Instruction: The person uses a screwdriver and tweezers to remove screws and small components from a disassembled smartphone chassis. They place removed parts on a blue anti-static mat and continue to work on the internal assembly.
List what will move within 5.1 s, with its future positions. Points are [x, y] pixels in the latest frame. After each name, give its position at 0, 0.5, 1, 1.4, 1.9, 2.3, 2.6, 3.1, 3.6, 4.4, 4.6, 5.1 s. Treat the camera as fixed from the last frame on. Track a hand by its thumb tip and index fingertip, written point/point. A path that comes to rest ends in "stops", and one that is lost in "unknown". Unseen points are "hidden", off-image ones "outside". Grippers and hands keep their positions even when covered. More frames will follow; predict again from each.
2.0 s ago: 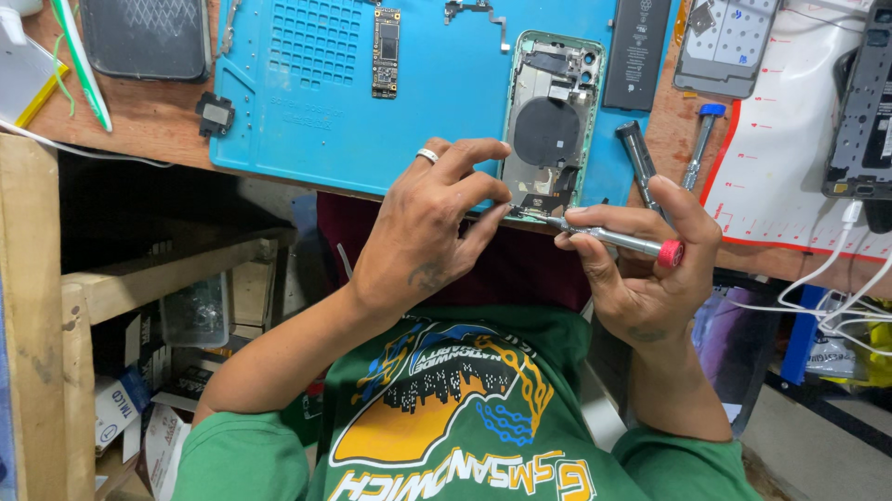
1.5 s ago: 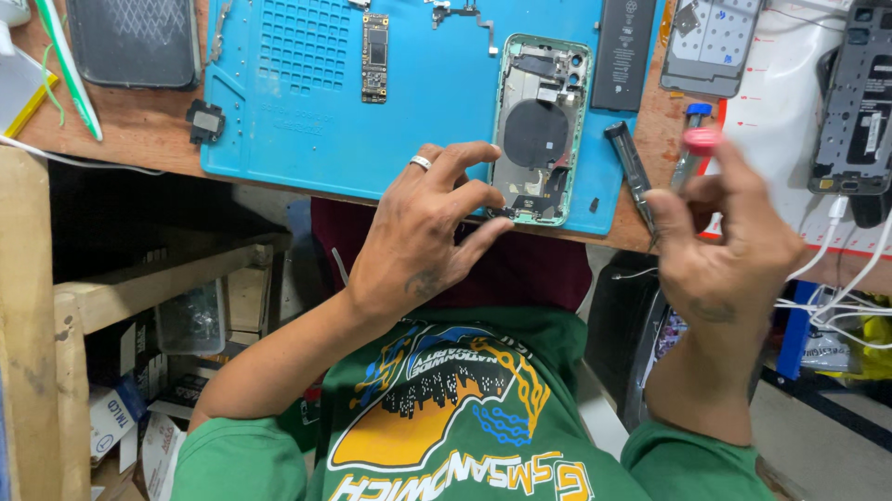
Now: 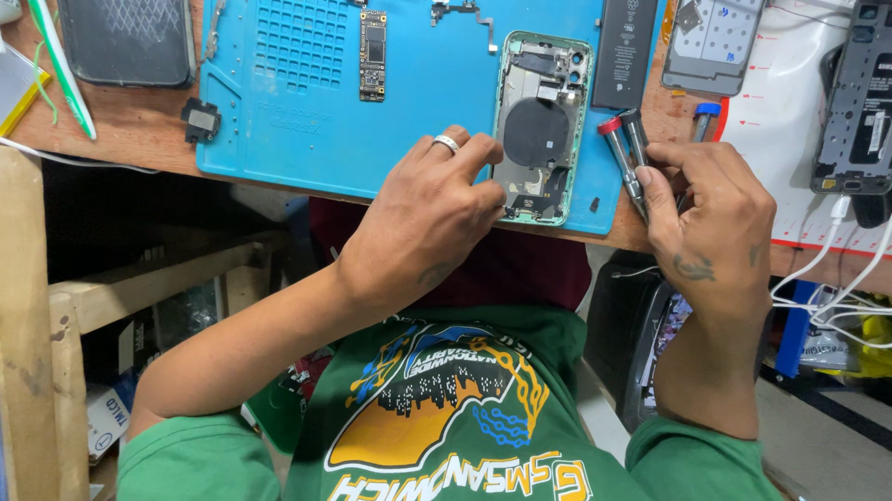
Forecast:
metal tweezers: hidden hidden hidden hidden [650, 158] [720, 231] [615, 248] [606, 244] [597, 251] stops
blue-capped screwdriver: [700, 134] [700, 134] [700, 134] [700, 134] [680, 132] [679, 165] stops
left hand: [496, 207]/[483, 210] [483, 214]/[488, 207] [482, 218]/[488, 211] [479, 220]/[485, 211] [476, 220]/[487, 212] [460, 208]/[502, 185] [452, 205]/[505, 166] [458, 202]/[507, 161] [454, 207]/[506, 165] [494, 217]/[501, 197] [496, 215]/[499, 197] [506, 207]/[501, 194]
right hand: [645, 170]/[656, 156] [639, 172]/[655, 154] [638, 174]/[654, 152] [634, 173]/[654, 146] [635, 175]/[661, 152] [690, 226]/[722, 220] [594, 249]/[633, 237] [581, 244]/[621, 233] [575, 249]/[607, 242] [584, 255]/[617, 249] [588, 255]/[621, 248] [591, 253]/[624, 246]

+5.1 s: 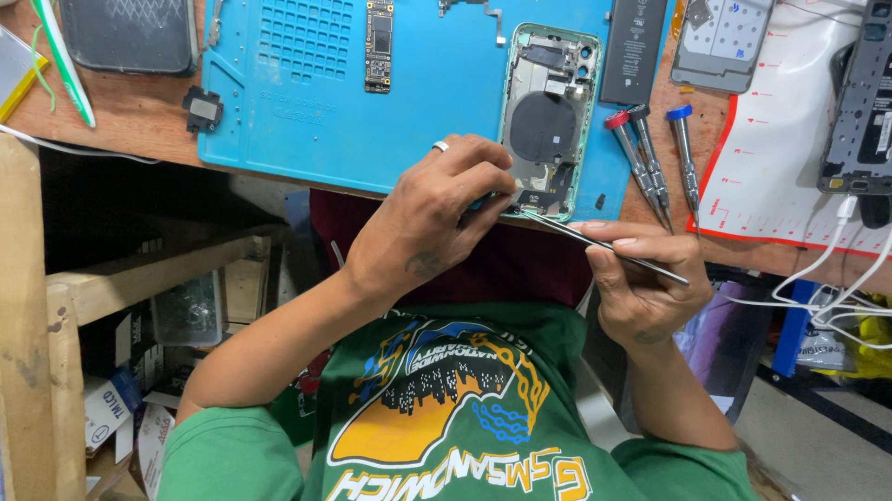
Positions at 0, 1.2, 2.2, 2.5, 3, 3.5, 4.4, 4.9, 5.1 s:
metal tweezers: [605, 246] [603, 236] [614, 233] [614, 234] [633, 236] [675, 236] [671, 188] [659, 169] [650, 155]
left hand: [510, 202]/[505, 189] [514, 208]/[502, 197] [516, 187]/[494, 178] [517, 186]/[496, 160] [517, 189]/[493, 176] [524, 198]/[496, 178] [521, 190]/[495, 172] stops
right hand: [595, 250]/[629, 244] [594, 237]/[628, 232] [598, 234]/[632, 230] [601, 236]/[636, 230] [625, 234]/[657, 237] [666, 228]/[701, 235] [656, 204]/[667, 184] [654, 199]/[669, 173] [646, 197]/[672, 173]

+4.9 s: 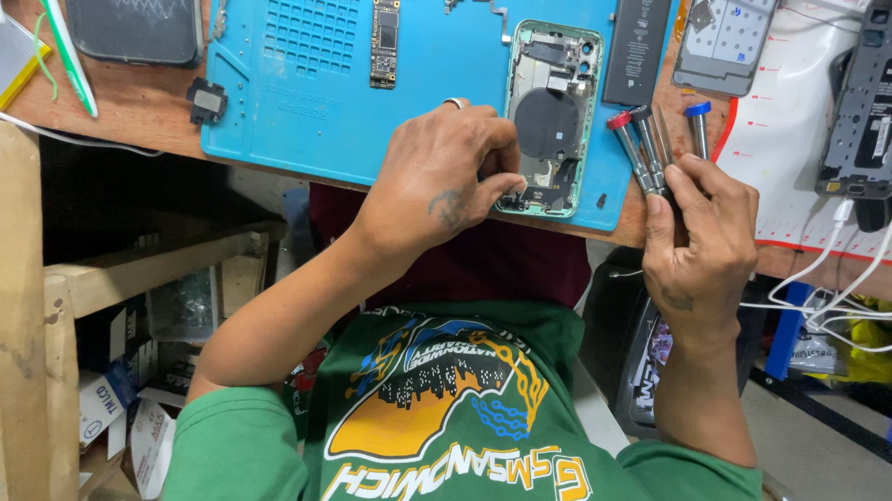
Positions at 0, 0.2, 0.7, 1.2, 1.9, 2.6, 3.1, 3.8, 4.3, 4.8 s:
red-capped screwdriver: [641, 170] [641, 170] [641, 170] [640, 160] [653, 148] [668, 174] [634, 179] [667, 173] [629, 171] [627, 194]
blue-capped screwdriver: [701, 145] [696, 146] [687, 130] stops
left hand: [523, 188]/[499, 173] [521, 187]/[500, 167] [521, 189]/[503, 165] [521, 200]/[497, 179] [521, 195]/[500, 182] [496, 182]/[506, 170] [501, 187]/[504, 173] [499, 181]/[505, 161] [522, 193]/[491, 172] [520, 188]/[495, 176]
right hand: [655, 200]/[670, 175] [647, 198]/[673, 175] [645, 193]/[661, 171] [641, 173]/[657, 157] [654, 158]/[669, 162] [653, 183]/[780, 133] [615, 181]/[724, 121] [644, 172]/[723, 118] [626, 180]/[653, 159] [649, 158]/[666, 156]

